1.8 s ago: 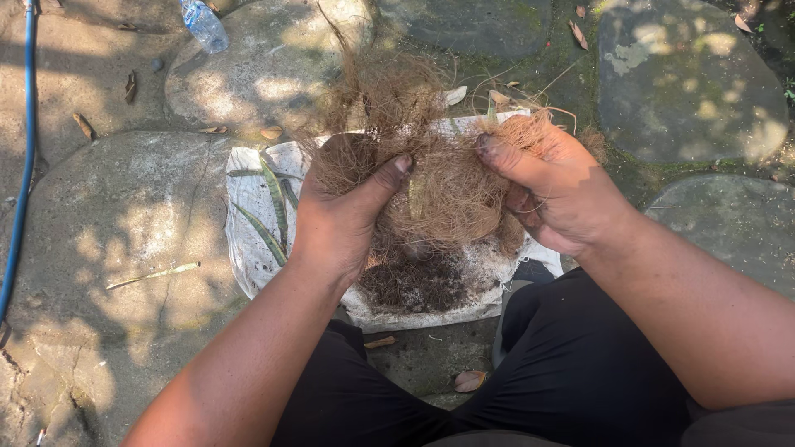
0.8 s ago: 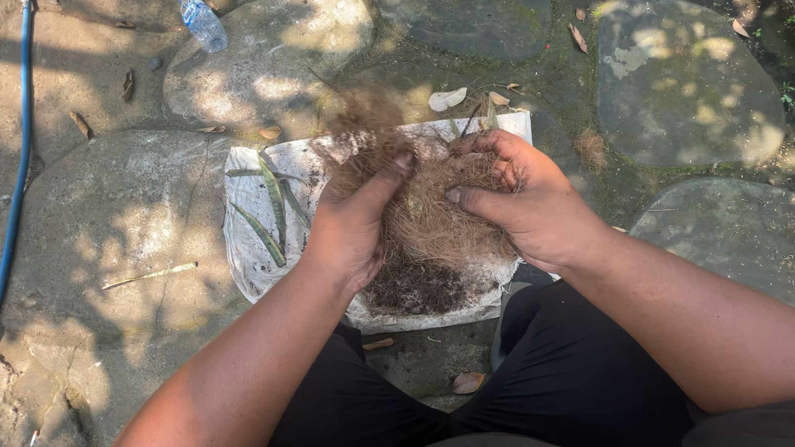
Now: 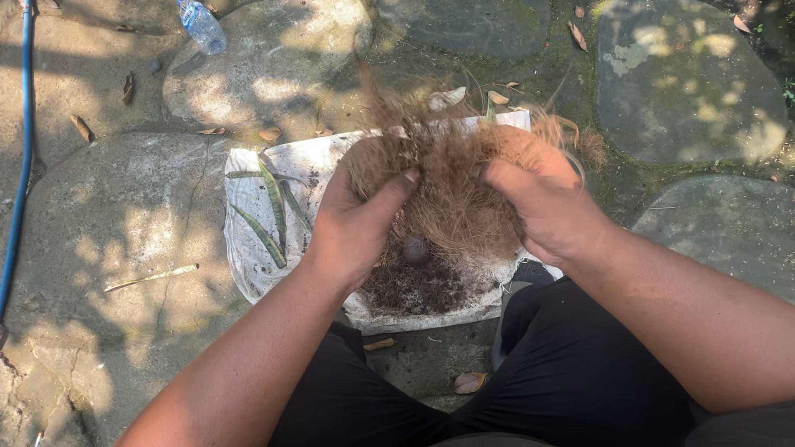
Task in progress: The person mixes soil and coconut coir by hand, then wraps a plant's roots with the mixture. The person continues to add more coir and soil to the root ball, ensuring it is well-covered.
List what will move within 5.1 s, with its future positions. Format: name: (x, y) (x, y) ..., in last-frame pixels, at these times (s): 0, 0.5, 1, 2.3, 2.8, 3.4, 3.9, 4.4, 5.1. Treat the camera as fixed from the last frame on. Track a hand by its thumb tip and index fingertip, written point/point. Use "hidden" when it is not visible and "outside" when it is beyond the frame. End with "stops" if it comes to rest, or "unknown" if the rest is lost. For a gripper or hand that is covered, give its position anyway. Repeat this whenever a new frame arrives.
bunch of brown coconut coir: (450, 184) (454, 190) (447, 193) (483, 162) (459, 188) (472, 193) (481, 181) (535, 140) (448, 212)
small tan husk piece: hidden hidden hidden hidden hidden hidden hidden (411, 257) (418, 343)
left hand: (413, 181)/(402, 148) (416, 181)/(408, 155) (429, 186)/(414, 164) (425, 192)/(412, 166) (416, 200)/(403, 155) (432, 199)/(422, 174) (427, 192)/(408, 166) (440, 247)/(434, 224) (441, 220)/(414, 163)
right hand: (478, 170)/(463, 145) (475, 160)/(463, 145) (485, 168)/(469, 158) (531, 116)/(520, 110) (477, 173)/(466, 164) (470, 180)/(455, 160) (470, 174)/(472, 145) (533, 113)/(533, 84) (443, 215)/(445, 159)

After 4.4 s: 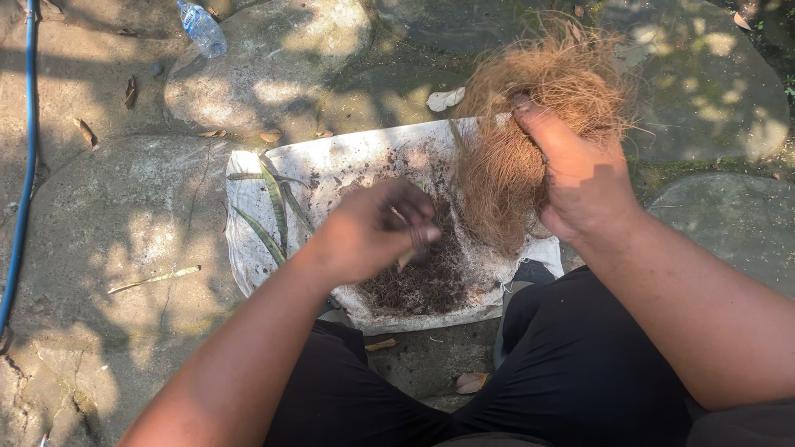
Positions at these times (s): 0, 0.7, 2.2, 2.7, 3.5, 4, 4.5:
bunch of brown coconut coir: (528, 137) (442, 209) (441, 212) (430, 202) (411, 190) (414, 197) (403, 183)
small tan husk piece: (405, 256) (414, 343) stops
left hand: (434, 245)/(429, 222) (434, 218)/(408, 161) (442, 209)/(410, 162) (431, 186)/(415, 147) (387, 153)/(382, 135) (411, 171)/(406, 146) (379, 153)/(377, 136)
right hand: (524, 109)/(525, 80) (436, 213)/(439, 157) (448, 181)/(441, 151) (459, 171)/(455, 163) (440, 178)/(432, 162) (424, 208)/(447, 163) (426, 219)/(427, 180)

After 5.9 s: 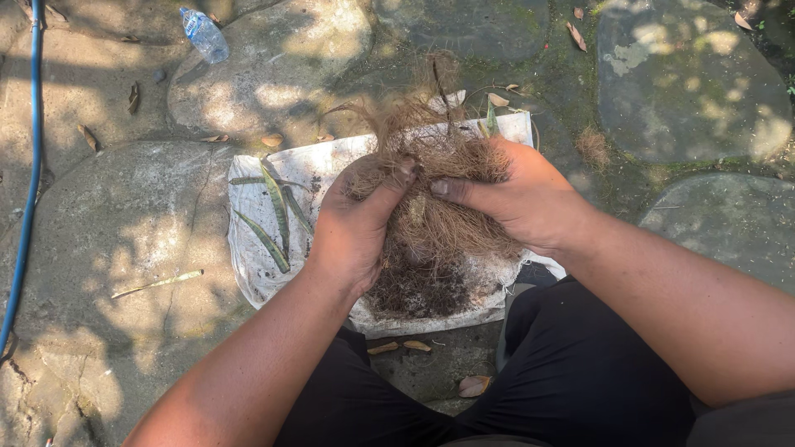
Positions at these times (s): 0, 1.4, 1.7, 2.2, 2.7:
bunch of brown coconut coir: (432, 186) (394, 219) (390, 243) (388, 243) (373, 256)
left hand: (403, 171)/(400, 156) (363, 165)/(428, 146) (389, 172)/(438, 159) (370, 175)/(420, 149) (361, 199)/(395, 152)
right hand: (440, 188)/(428, 164) (466, 205)/(476, 120) (426, 252)/(420, 194) (405, 287)/(395, 220) (386, 290)/(363, 234)

